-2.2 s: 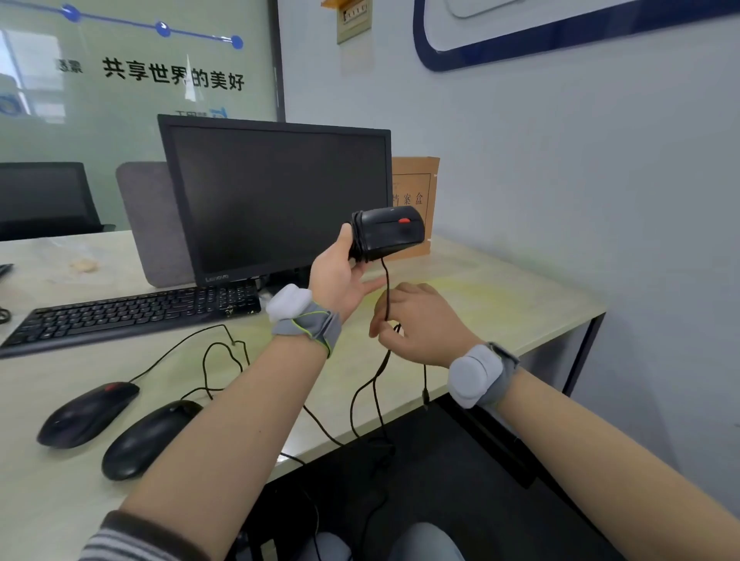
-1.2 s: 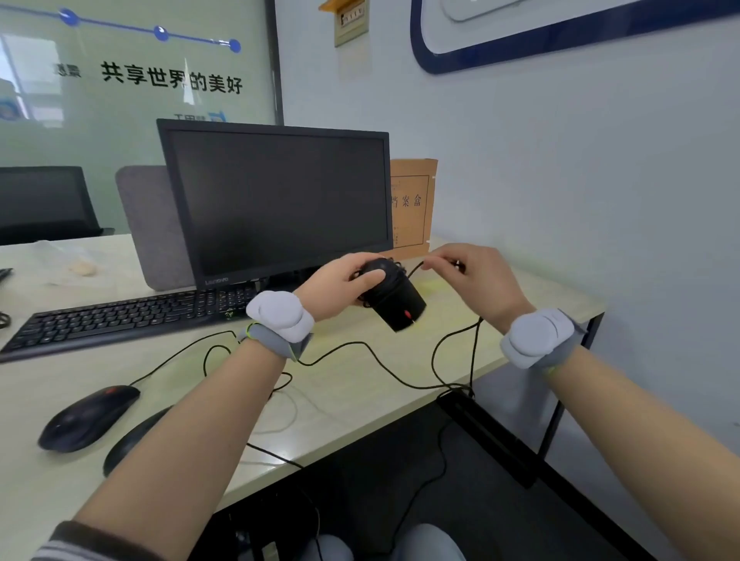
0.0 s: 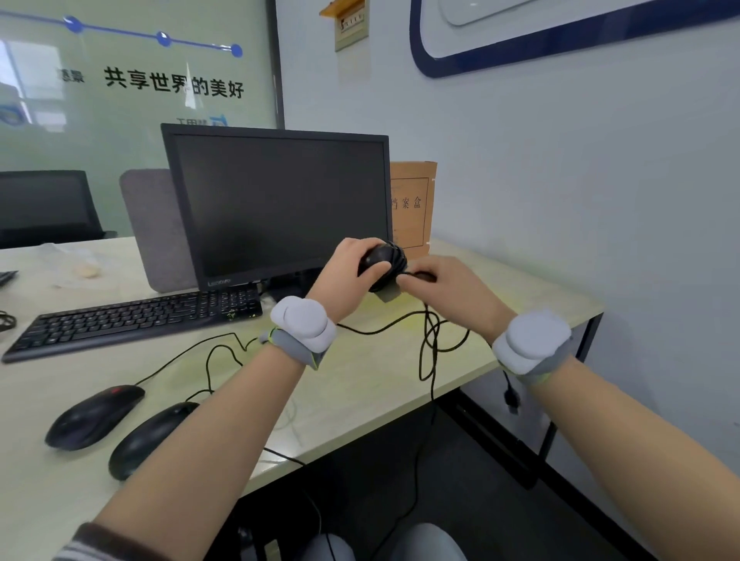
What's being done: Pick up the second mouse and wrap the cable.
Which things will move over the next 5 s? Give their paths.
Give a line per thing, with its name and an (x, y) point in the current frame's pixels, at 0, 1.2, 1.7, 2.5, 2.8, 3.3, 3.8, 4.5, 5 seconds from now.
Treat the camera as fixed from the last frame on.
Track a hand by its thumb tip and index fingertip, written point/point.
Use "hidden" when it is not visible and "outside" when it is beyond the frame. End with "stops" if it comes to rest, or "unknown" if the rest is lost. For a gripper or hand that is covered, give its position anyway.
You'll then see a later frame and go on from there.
black wired mouse with red scroll wheel: (384, 266) (393, 302) (402, 307) (341, 198) (380, 225) (386, 267) (408, 308) (365, 259) (318, 194)
left hand: (385, 259)/(387, 244) (374, 261)/(390, 273) (406, 281)/(397, 280) (322, 185)/(333, 201) (361, 202)/(366, 220) (375, 238)/(374, 250) (409, 275)/(408, 281) (351, 235)/(351, 250) (299, 183)/(325, 200)
right hand: (396, 275)/(401, 289) (415, 284)/(413, 281) (417, 279)/(412, 291) (428, 367)/(420, 379) (415, 333)/(404, 349) (445, 276)/(440, 288) (410, 259)/(400, 266) (499, 288)/(485, 284) (493, 346)/(486, 354)

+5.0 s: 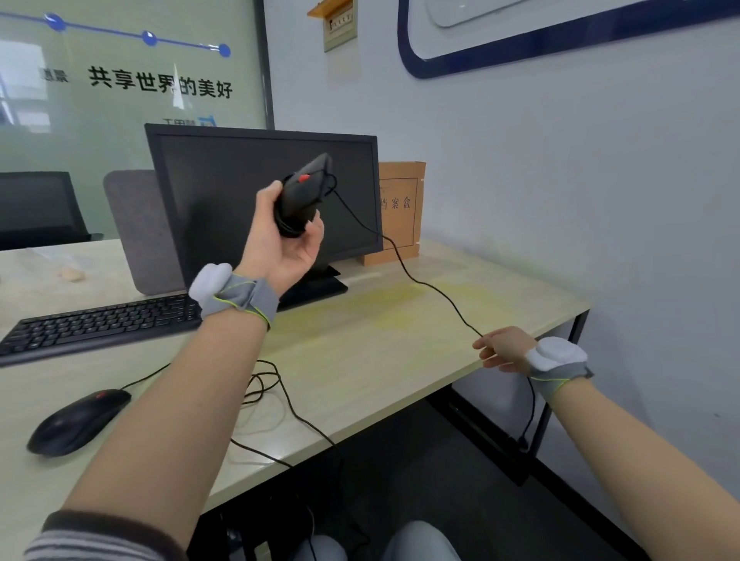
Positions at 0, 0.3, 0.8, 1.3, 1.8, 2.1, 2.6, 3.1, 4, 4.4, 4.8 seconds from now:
black wired mouse with red scroll wheel: (304, 194) (392, 236) (426, 237) (454, 249) (439, 249) (402, 266) (411, 304) (414, 248) (412, 296) (389, 259) (349, 311)
left hand: (285, 183)/(312, 200) (377, 214)/(384, 230) (408, 212)/(409, 232) (418, 223)/(434, 236) (398, 229)/(416, 239) (385, 238)/(381, 228) (394, 263)/(408, 262) (379, 233)/(392, 238) (379, 258)/(402, 258) (354, 237)/(361, 233) (338, 277)/(341, 269)
right hand: (482, 344)/(475, 352) (448, 337)/(448, 344) (451, 225)/(433, 236) (455, 269)/(452, 267) (448, 271)/(441, 269) (378, 320)/(384, 331) (426, 248)/(421, 250) (387, 299)/(382, 305) (418, 254)/(416, 251) (363, 315)/(354, 313) (363, 303)/(347, 302)

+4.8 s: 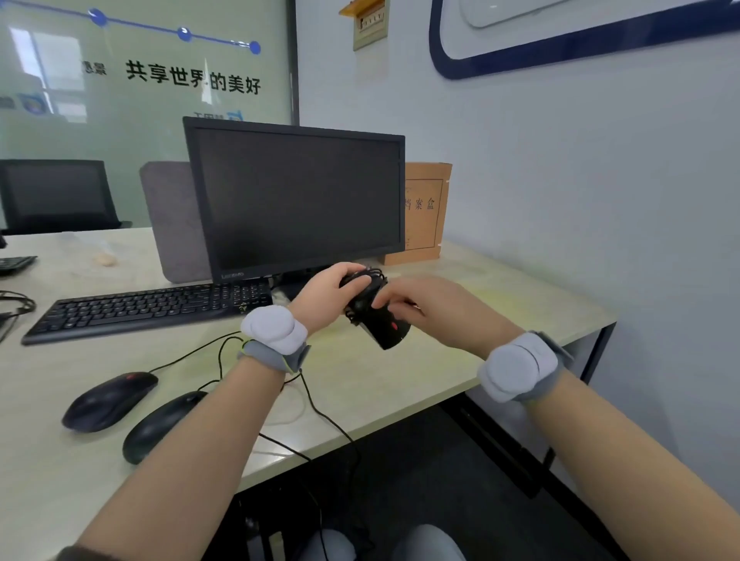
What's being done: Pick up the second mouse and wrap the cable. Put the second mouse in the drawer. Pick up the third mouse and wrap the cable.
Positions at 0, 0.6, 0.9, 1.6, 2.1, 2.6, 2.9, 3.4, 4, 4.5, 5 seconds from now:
black wired mouse with red scroll wheel: (377, 310) (305, 374) (234, 455) outside outside outside outside outside outside hidden hidden
all-black wired mouse: (162, 427) (162, 427) (162, 427) (162, 427) (162, 427) (162, 427) (162, 427) (162, 427) (216, 395) (379, 321) (448, 329)
left hand: (365, 275)/(367, 268) (294, 320)/(302, 332) (218, 440)/(229, 423) outside outside outside outside/(132, 559) outside (233, 398)/(214, 356) (404, 330)/(384, 270) (424, 250)/(440, 256)
right hand: (390, 302)/(373, 300) (315, 335)/(308, 333) (245, 413)/(240, 420) outside outside outside outside outside (258, 396)/(259, 421) (381, 300)/(368, 303) (438, 299)/(416, 307)

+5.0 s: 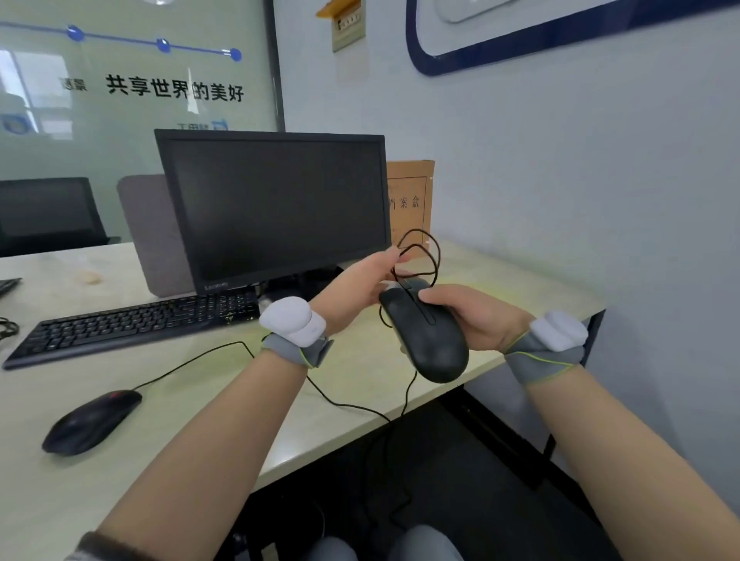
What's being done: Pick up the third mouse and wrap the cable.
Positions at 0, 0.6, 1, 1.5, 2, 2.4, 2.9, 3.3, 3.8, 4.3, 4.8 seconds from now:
all-black wired mouse: (424, 330) (454, 305) (494, 264) (443, 244) (475, 220) (472, 233) (423, 233) (443, 231) (401, 201) (329, 237) (424, 284)
left hand: (397, 251)/(416, 256) (376, 251)/(360, 273) (338, 274)/(340, 290) (414, 248)/(424, 227) (401, 256)/(422, 275) (393, 304)/(411, 308) (404, 265)/(403, 252) (428, 264)/(423, 253) (385, 232)/(395, 226) (314, 244)/(307, 223) (381, 275)/(401, 265)
right hand: (413, 300)/(392, 309) (439, 266)/(421, 294) (500, 228)/(471, 237) (446, 204)/(419, 220) (499, 186)/(471, 193) (498, 201)/(474, 207) (438, 202)/(420, 208) (458, 204)/(445, 212) (369, 289)/(356, 320) (407, 304)/(414, 304) (436, 251)/(430, 258)

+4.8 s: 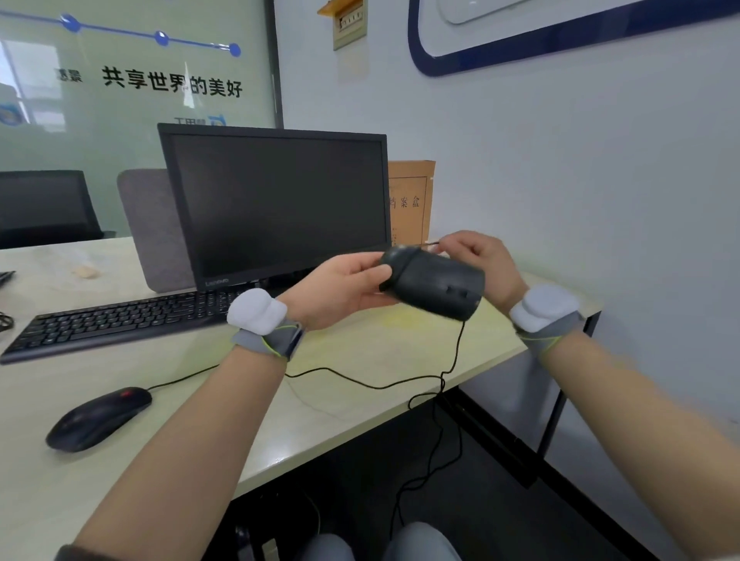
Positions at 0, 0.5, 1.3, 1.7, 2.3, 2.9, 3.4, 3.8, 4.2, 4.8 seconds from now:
all-black wired mouse: (431, 282) (391, 248) (378, 266) (399, 309) (339, 235) (374, 284) (355, 282) (356, 279) (377, 218) (391, 221)
left hand: (388, 273)/(408, 263) (366, 242)/(373, 242) (377, 260)/(372, 250) (373, 278)/(390, 276) (322, 233)/(320, 222) (352, 260)/(367, 246) (353, 264)/(373, 256) (331, 235)/(351, 247) (335, 221)/(356, 228) (350, 226)/(370, 232)
right hand: (442, 250)/(435, 257) (368, 323)/(365, 331) (406, 262)/(394, 258) (424, 262)/(412, 254) (344, 318)/(344, 322) (389, 238)/(373, 234) (385, 264)/(365, 261) (376, 277)/(367, 274) (358, 293)/(354, 273) (387, 267)/(372, 283)

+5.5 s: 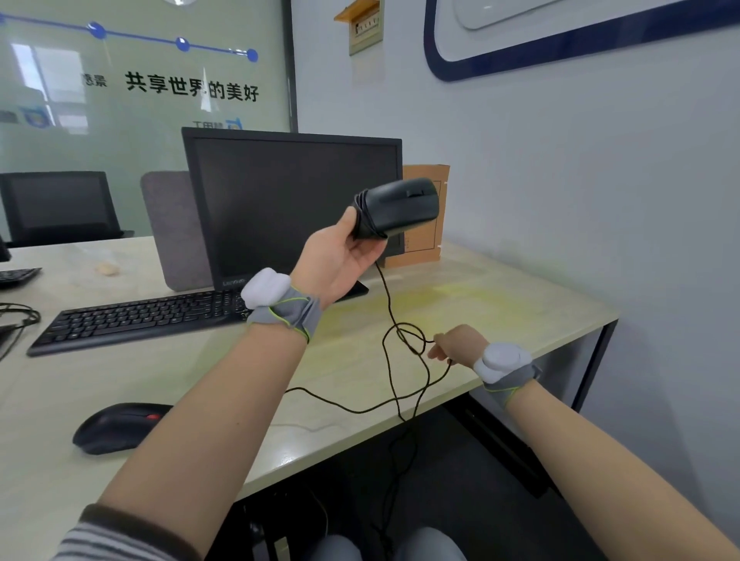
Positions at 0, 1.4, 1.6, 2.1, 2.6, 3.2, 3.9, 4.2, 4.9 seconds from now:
all-black wired mouse: (395, 208) (467, 204) (453, 204) (386, 278) (376, 306) (404, 285) (382, 256) (350, 284) (400, 303)
left hand: (353, 212)/(372, 217) (418, 211)/(440, 215) (406, 210)/(427, 214) (379, 269)/(375, 253) (373, 294)/(381, 282) (369, 260)/(393, 264) (363, 266)/(361, 249) (342, 286)/(343, 255) (369, 289)/(392, 280)
right hand: (439, 340)/(434, 360) (439, 324)/(418, 308) (434, 300)/(414, 310) (409, 292)/(399, 275) (398, 295)/(395, 291) (375, 319)/(382, 331) (406, 316)/(394, 302) (430, 299)/(418, 288) (422, 294)/(418, 288)

